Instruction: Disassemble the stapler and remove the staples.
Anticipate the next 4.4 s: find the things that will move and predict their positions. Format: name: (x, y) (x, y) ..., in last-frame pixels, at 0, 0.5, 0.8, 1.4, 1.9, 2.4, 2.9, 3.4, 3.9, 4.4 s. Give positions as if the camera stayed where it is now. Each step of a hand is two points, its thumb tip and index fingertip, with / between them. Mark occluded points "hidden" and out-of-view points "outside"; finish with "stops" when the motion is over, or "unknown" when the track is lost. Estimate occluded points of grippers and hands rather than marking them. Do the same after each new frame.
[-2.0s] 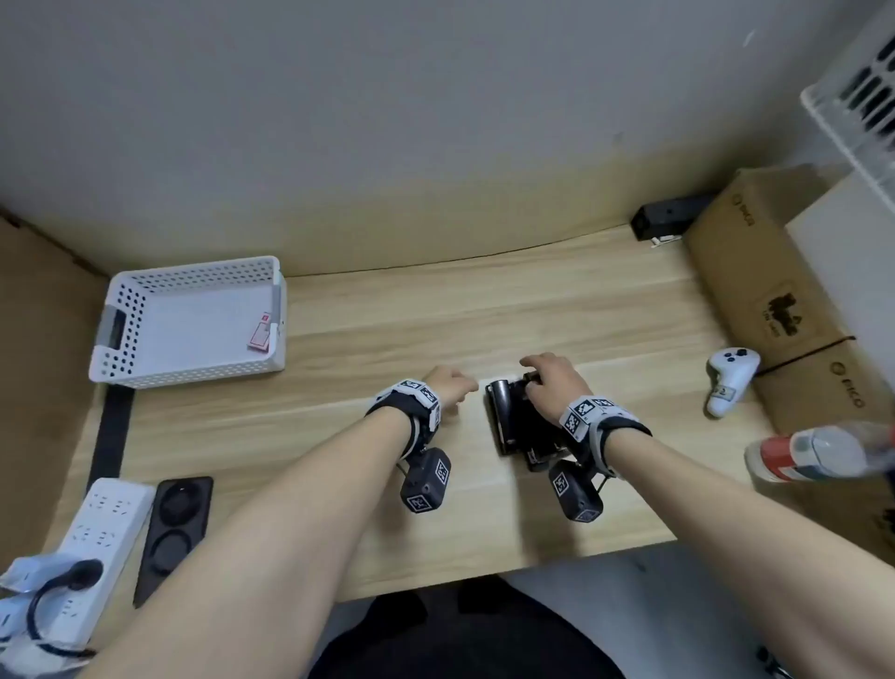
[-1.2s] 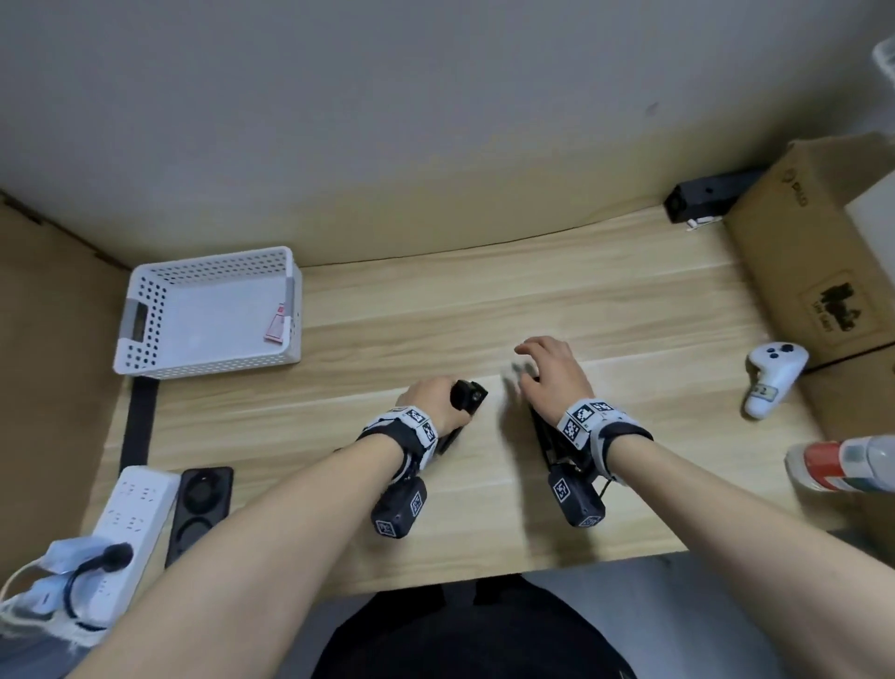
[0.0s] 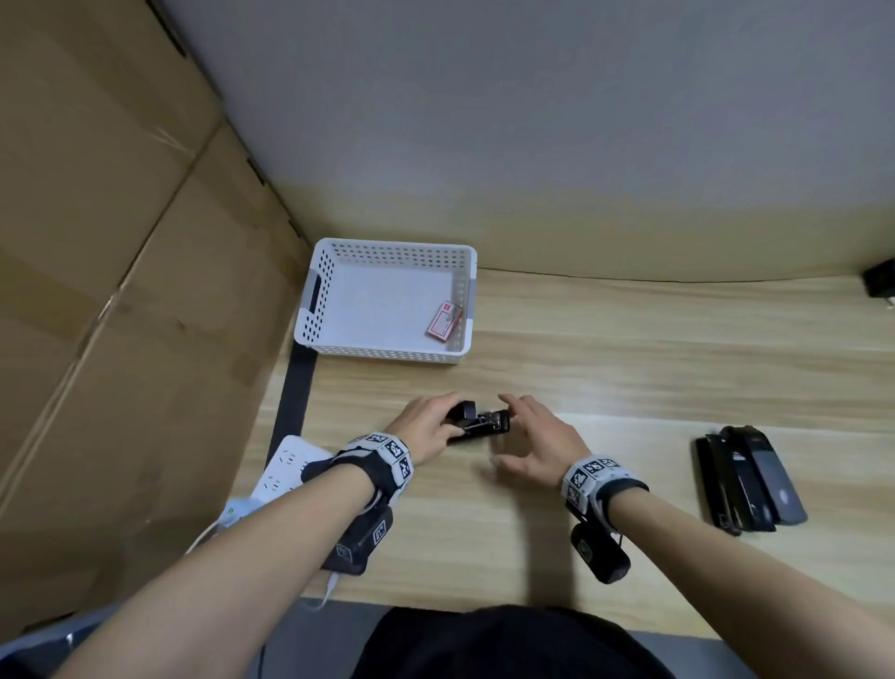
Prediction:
small black stapler: (478, 423) (501, 425) (476, 424) stops
red and white staple box: (445, 321) (445, 321) (445, 321) (445, 321) (447, 316) (450, 312) (457, 303) (508, 356) (535, 363) (533, 366)
left hand: (462, 431)/(471, 410) (473, 427)/(474, 414) (439, 432)/(439, 412) (415, 425)/(431, 404) (453, 311)/(458, 309) (445, 334)/(434, 314) (453, 324)/(438, 305) (509, 374)/(504, 350) (535, 369)/(533, 363) (526, 337)/(528, 364)
right hand: (496, 457)/(502, 398) (524, 445)/(525, 424) (524, 447)/(523, 424) (525, 441)/(523, 418) (537, 385)/(529, 391) (563, 344)/(552, 355) (545, 325)/(535, 330) (512, 367)/(512, 353) (538, 369)/(535, 350) (554, 369)/(552, 371)

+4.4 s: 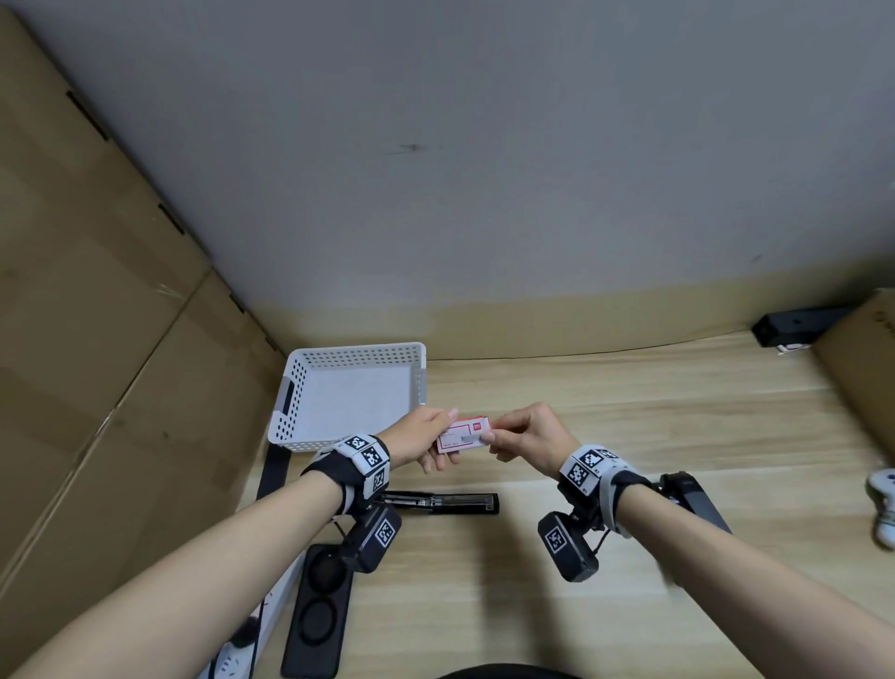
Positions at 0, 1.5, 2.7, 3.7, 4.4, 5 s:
red and white staple box: (464, 434) (495, 449) stops
short strip of staples: hidden hidden hidden hidden (537, 463) (536, 499)
left hand: (457, 410)/(464, 434) (482, 464)/(481, 451) (472, 449)/(478, 431) (469, 449)/(475, 436) (462, 446)/(474, 430) (459, 520)/(469, 491)
right hand: (481, 434)/(478, 435) (527, 444)/(525, 455) (521, 440)/(524, 452) (510, 443)/(511, 440) (538, 460)/(543, 459) (548, 502)/(539, 498)

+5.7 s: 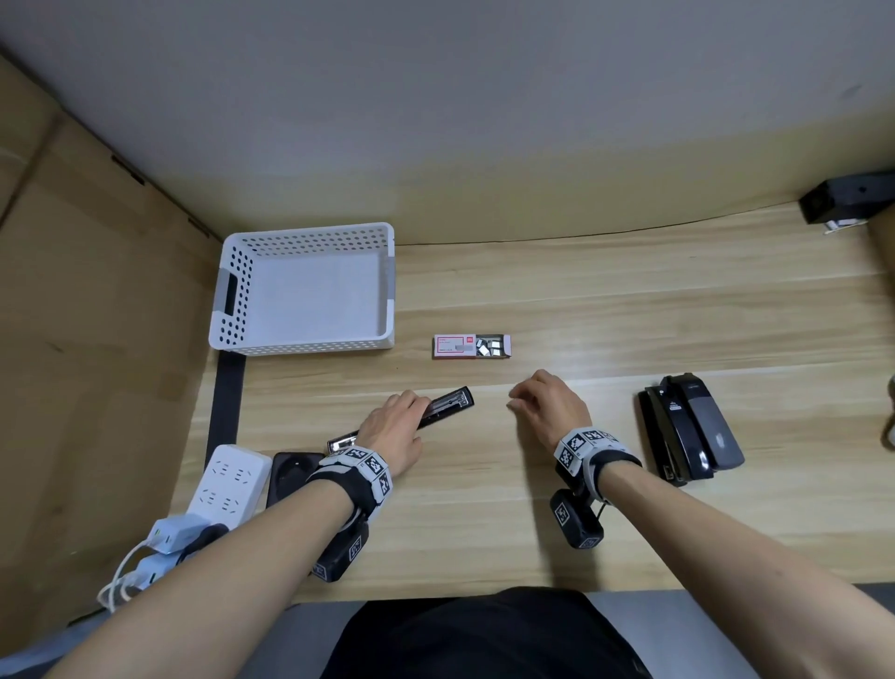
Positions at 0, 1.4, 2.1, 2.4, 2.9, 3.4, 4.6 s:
small black stapler: (424, 413) (413, 420) (412, 421) (419, 419) (446, 415) stops
left hand: (414, 435)/(428, 404) (367, 431)/(370, 419) (364, 428)/(373, 422) (381, 430)/(388, 415) (437, 375)/(449, 358) (443, 370)/(459, 346) (451, 375)/(463, 368)
right hand: (511, 400)/(513, 402) (468, 409)/(464, 397) (459, 425)/(455, 401) (478, 384)/(482, 382) (497, 341)/(494, 339) (502, 345)/(501, 336) (513, 387)/(520, 388)

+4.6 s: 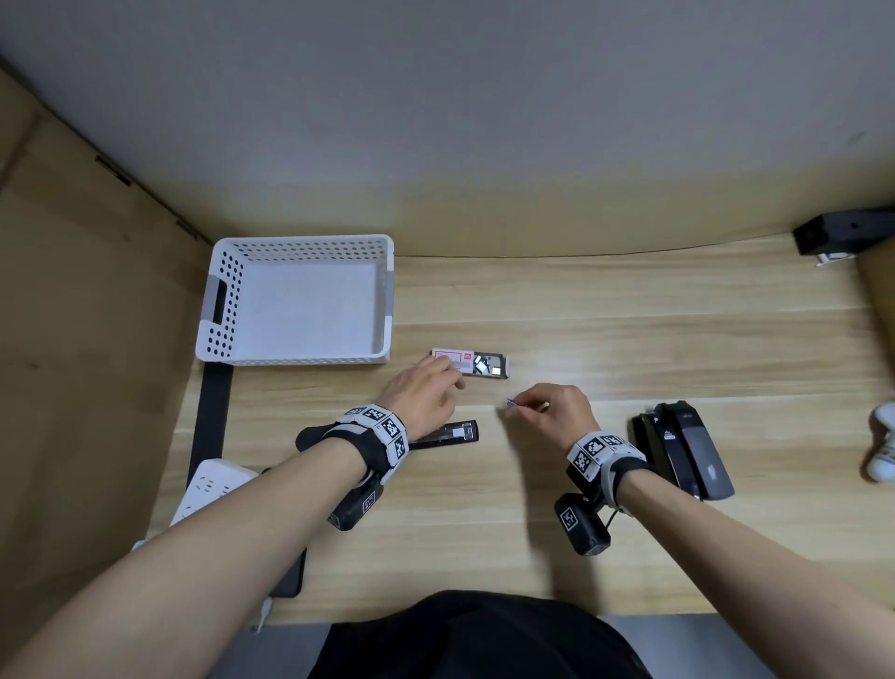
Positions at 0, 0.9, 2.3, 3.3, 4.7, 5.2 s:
small black stapler: (442, 435) (403, 439) (423, 437) (409, 439) (461, 437) (444, 436)
short strip of staples: (510, 402) (498, 434) (463, 430) (460, 430) hidden hidden
left hand: (449, 395)/(461, 388) (434, 448)/(458, 430) (424, 441)/(435, 425) (366, 452)/(373, 426) (454, 441)/(446, 435) (422, 444)/(427, 428)
right hand: (510, 409)/(517, 409) (500, 435)/(500, 433) (462, 438)/(459, 426) (464, 441)/(460, 425) (475, 455)/(474, 429) (466, 433)/(465, 432)

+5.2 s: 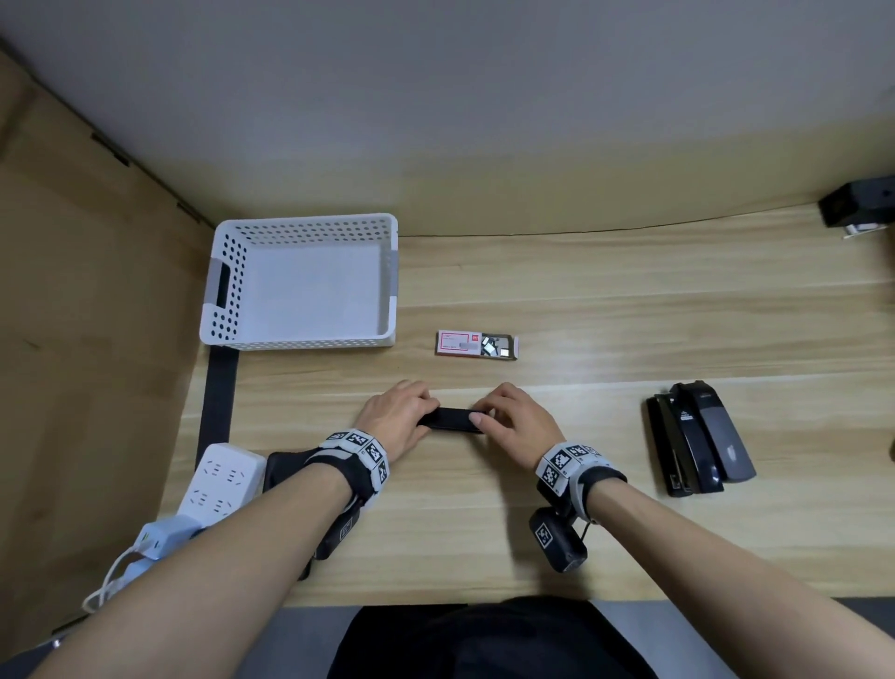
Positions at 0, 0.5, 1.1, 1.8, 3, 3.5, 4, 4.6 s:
small black stapler: (452, 420) (450, 424) (445, 423) (402, 358) (276, 270) (257, 287) (260, 284) (246, 272)
left hand: (429, 428)/(435, 412) (416, 422)/(435, 411) (405, 416)/(437, 401) (390, 339)/(391, 347) (262, 284)/(258, 274) (211, 284)/(215, 266) (203, 318)/(214, 295) (196, 318)/(199, 267)
right hand: (474, 416)/(474, 416) (469, 418)/(472, 414) (448, 423)/(453, 434) (396, 373)/(425, 377) (346, 278)/(338, 285) (265, 293)/(263, 275) (247, 294)/(239, 276) (241, 268)/(238, 261)

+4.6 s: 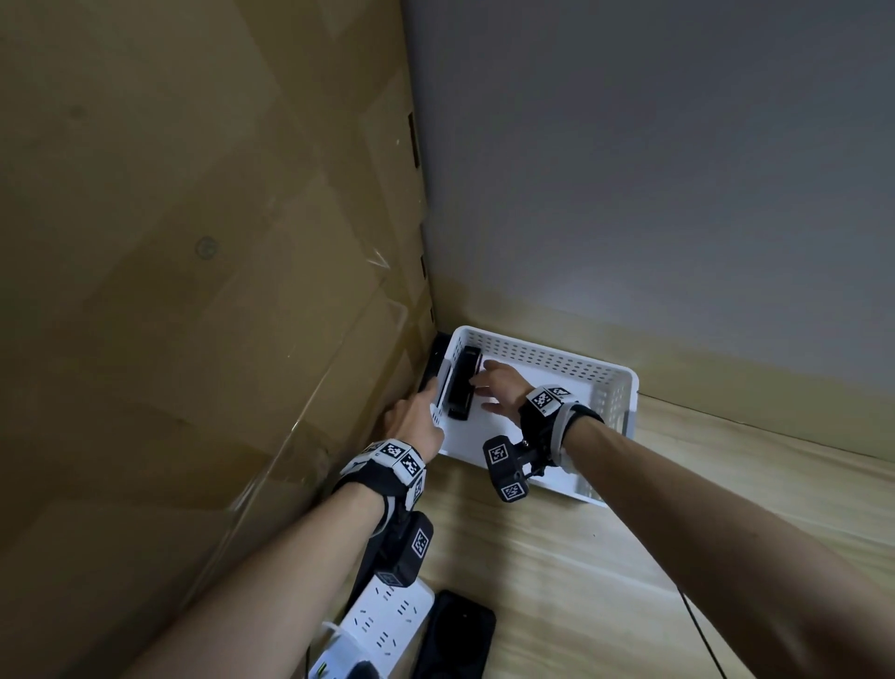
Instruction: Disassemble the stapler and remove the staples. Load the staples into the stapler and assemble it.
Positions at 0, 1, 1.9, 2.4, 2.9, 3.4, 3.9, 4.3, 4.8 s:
left hand: (423, 427)/(433, 373) (519, 427)/(522, 392) outside/(827, 665) outside (754, 667)/(753, 646) (610, 627)/(600, 621) (619, 632)/(599, 611) (616, 632)/(603, 623) (623, 636)/(590, 621)
right hand: (471, 385)/(467, 375) (604, 459)/(584, 442) outside outside outside outside/(654, 649) outside/(686, 645) outside/(684, 653) outside/(683, 650)

